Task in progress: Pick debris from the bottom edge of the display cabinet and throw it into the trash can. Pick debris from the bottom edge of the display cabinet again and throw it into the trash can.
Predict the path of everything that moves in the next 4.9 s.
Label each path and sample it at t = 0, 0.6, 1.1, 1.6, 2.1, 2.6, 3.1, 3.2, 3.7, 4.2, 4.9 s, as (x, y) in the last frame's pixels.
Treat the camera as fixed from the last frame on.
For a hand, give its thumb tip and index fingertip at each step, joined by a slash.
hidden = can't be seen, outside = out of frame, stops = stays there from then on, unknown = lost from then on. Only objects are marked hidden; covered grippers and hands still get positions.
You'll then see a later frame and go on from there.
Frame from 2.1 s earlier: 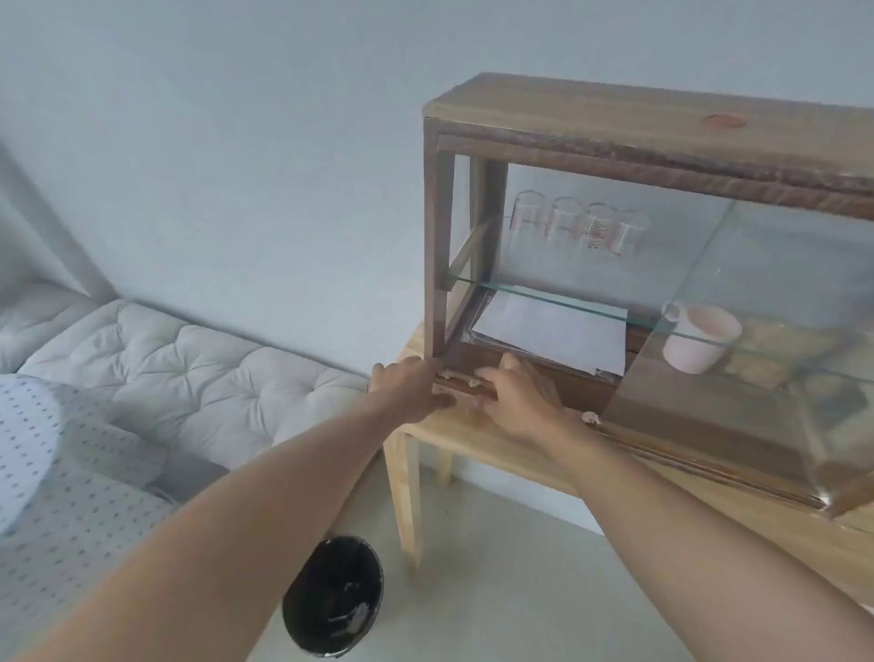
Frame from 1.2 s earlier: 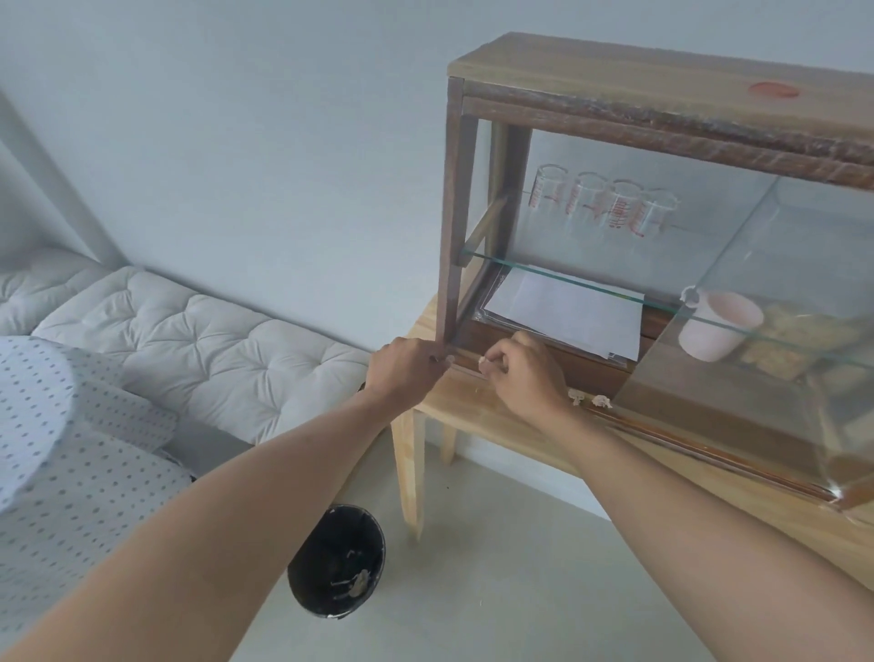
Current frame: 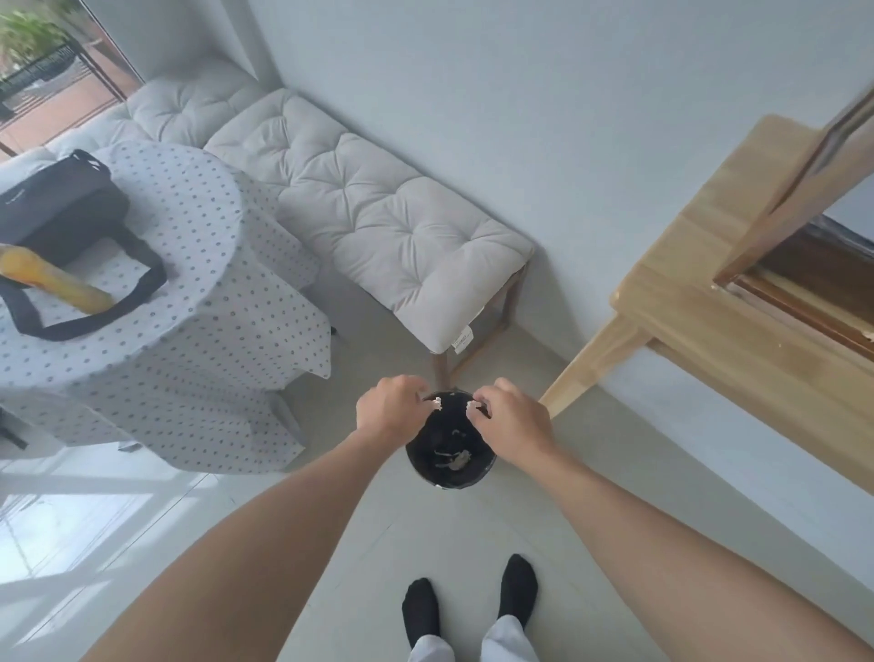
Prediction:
small beige debris scrap: (869, 336) (869, 336) (869, 336) (869, 336) (869, 336) outside (817, 316) (775, 313) (538, 329) (430, 390) hidden
small beige debris scrap: outside outside outside outside outside outside outside outside (591, 357) (478, 397) hidden
left hand: (429, 399)/(427, 392) (444, 373)/(443, 351) (631, 310)/(623, 268) (853, 339)/(865, 293) (871, 330)/(851, 338) outside (821, 304)/(816, 312) (781, 304)/(777, 310) (533, 326)/(534, 331) (417, 389)/(427, 392) (445, 362)/(446, 341)
right hand: (471, 402)/(475, 403) (515, 388)/(527, 363) (716, 352)/(732, 318) outside outside outside outside outside (613, 362)/(609, 364) (490, 395)/(490, 400) (522, 357)/(531, 343)

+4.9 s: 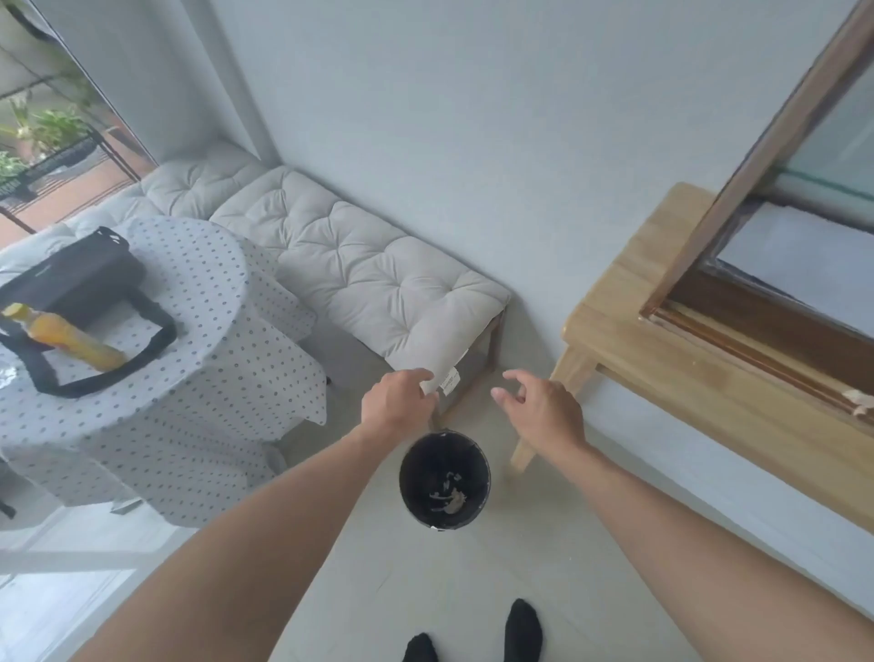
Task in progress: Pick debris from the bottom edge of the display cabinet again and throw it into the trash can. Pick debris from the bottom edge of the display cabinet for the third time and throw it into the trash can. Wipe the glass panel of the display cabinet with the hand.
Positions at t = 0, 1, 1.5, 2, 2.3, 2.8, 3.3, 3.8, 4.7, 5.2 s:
small beige debris scrap: (859, 400) (859, 400) (859, 400) (869, 393) (723, 380) (529, 362) (426, 412) hidden hidden hidden
small beige debris scrap: outside outside outside outside outside (603, 379) (473, 418) hidden hidden hidden
left hand: (430, 393)/(431, 375) (779, 355)/(789, 331) outside/(866, 389) (861, 380)/(867, 390) (793, 360)/(794, 367) (526, 359)/(526, 363) (425, 407)/(424, 414) (406, 425)/(409, 408) (596, 352)/(593, 311) (743, 329)/(722, 220)
right hand: (496, 385)/(505, 373) outside outside outside outside/(871, 416) (608, 375)/(606, 379) (479, 415)/(483, 418) (474, 424)/(476, 411) (756, 409)/(759, 384) outside

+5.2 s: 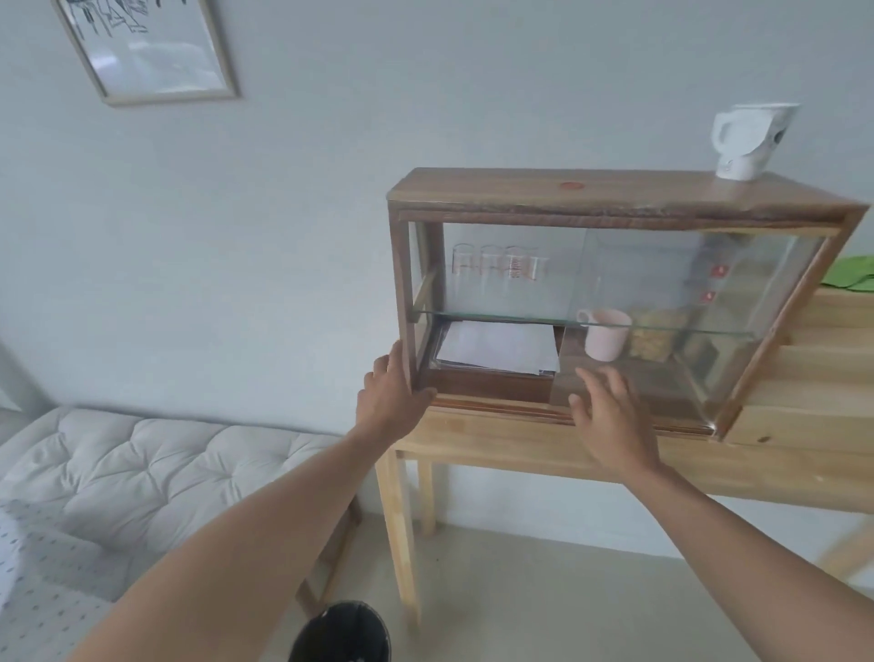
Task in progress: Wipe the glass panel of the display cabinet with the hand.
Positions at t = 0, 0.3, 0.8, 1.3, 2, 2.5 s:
sliding glass panel: (669, 328) (669, 328) (655, 324) (569, 317) (508, 315) (503, 315)
left hand: (432, 391)/(399, 343) (442, 375)/(402, 312) (436, 377)/(398, 307) stops
right hand: (578, 402)/(584, 376) (612, 364)/(631, 300) (604, 354)/(619, 286) (517, 347)/(517, 279) (467, 340)/(461, 276) (447, 339)/(441, 273)

